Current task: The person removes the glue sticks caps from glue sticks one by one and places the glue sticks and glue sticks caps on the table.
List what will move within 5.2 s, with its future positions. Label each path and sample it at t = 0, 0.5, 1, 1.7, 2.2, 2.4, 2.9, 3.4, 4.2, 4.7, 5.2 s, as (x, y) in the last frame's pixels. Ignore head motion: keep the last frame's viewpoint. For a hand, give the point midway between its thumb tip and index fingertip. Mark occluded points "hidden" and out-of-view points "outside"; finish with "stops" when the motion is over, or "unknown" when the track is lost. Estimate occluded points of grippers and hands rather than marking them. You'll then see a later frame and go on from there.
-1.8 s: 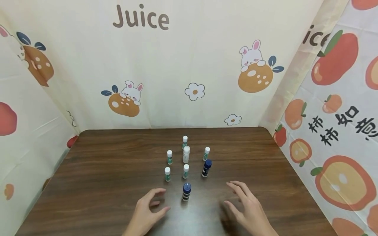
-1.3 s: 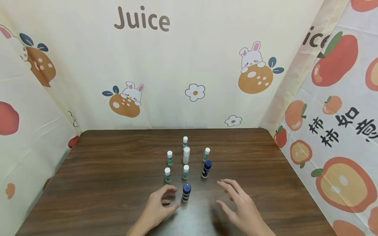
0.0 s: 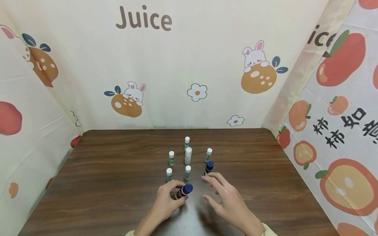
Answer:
black glue stick: (180, 193) (175, 193) (175, 191) (176, 192) (175, 194) (175, 194) (175, 192) (171, 191) (156, 179) (147, 168) (145, 160)
dark blue cap: (188, 189) (185, 189) (187, 189) (189, 190) (188, 191) (188, 192) (191, 187) (192, 188) (201, 193) (207, 199) (212, 205)
left hand: (187, 195) (182, 195) (182, 193) (184, 195) (182, 195) (183, 195) (180, 195) (176, 193) (159, 181) (149, 169) (146, 160)
right hand: (202, 190) (193, 190) (185, 192) (184, 195) (183, 196) (183, 196) (187, 192) (189, 192) (198, 198) (203, 204) (209, 209)

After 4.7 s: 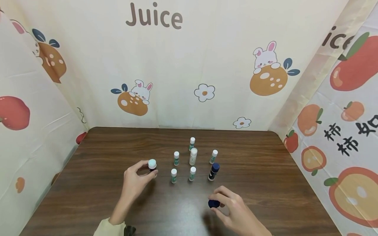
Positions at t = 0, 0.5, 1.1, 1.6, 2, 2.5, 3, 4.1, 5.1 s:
black glue stick: (153, 168) (151, 159) (146, 156) stops
dark blue cap: (214, 203) (218, 209) (225, 219) (228, 228) (231, 231) (232, 232) hidden (232, 234) (232, 234)
left hand: (154, 169) (151, 159) (147, 154) (147, 154) (148, 155) (145, 155) (148, 170) (172, 179) (175, 179)
right hand: (209, 207) (215, 213) (221, 224) (225, 232) (229, 235) (229, 235) (227, 228) (218, 199) (210, 190)

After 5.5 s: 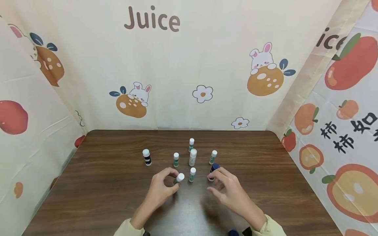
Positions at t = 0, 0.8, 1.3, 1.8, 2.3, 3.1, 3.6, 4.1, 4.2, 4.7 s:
green glue stick: (177, 181) (183, 185) (186, 186) (186, 186) (185, 185) (177, 181) (167, 177) (158, 172) (156, 171) (150, 170)
white cap: (181, 177) (191, 182) (196, 183) (196, 184) (200, 182) (205, 185) (212, 188) (217, 189) (219, 190) (225, 194)
left hand: (178, 182) (187, 187) (190, 187) (191, 188) (189, 188) (179, 183) (168, 179) (158, 174) (156, 173) (149, 171)
right hand: (208, 187) (199, 184) (192, 188) (191, 188) (195, 188) (201, 190) (208, 192) (214, 194) (215, 195) (223, 199)

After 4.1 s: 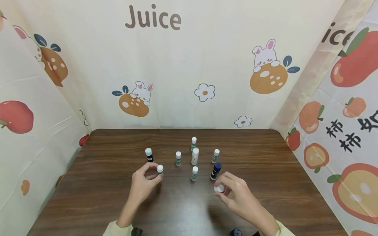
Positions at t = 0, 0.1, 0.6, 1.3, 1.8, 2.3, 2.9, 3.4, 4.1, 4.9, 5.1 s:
green glue stick: (160, 170) (158, 170) (152, 168) (150, 169) stops
white cap: (219, 188) (220, 189) (227, 193) (236, 201) (242, 207) (246, 210) (250, 216) (251, 220) (251, 227) stops
left hand: (160, 173) (158, 172) (151, 170) (149, 169) (148, 169) (153, 162) (175, 168) (185, 172) (193, 174) stops
right hand: (215, 193) (217, 194) (225, 199) (233, 206) (239, 211) (243, 215) (247, 220) (249, 226) (248, 232) (251, 229) (250, 225)

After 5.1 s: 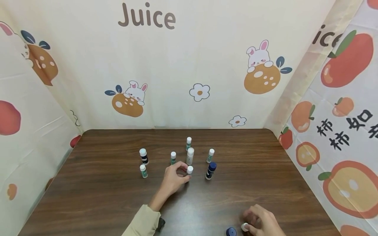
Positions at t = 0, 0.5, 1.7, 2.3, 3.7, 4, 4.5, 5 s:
green glue stick: (188, 175) (184, 176) (184, 186) (186, 189) (188, 191) (187, 189) (184, 188) (181, 186)
white cap: (190, 169) (188, 171) (192, 182) (196, 186) (199, 189) (201, 187) (204, 186) (205, 186)
left hand: (189, 174) (186, 176) (189, 187) (192, 191) (195, 193) (193, 192) (188, 190) (184, 188)
right hand: (245, 223) (244, 213) (223, 193) (210, 191) (195, 195) (197, 193) (200, 191) (201, 191)

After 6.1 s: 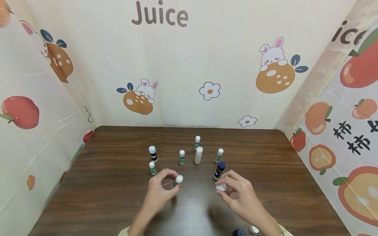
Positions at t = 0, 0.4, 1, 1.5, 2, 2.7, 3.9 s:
green glue stick: (178, 181) (170, 179) (156, 177) (153, 177) (151, 178) stops
white cap: (221, 187) (225, 188) (230, 191) (236, 196) (243, 201) (252, 209) (255, 215)
left hand: (179, 183) (171, 182) (156, 179) (152, 179) (151, 179) (153, 173) (188, 172)
right hand: (216, 192) (221, 193) (227, 195) (234, 200) (242, 204) (251, 212) (254, 216)

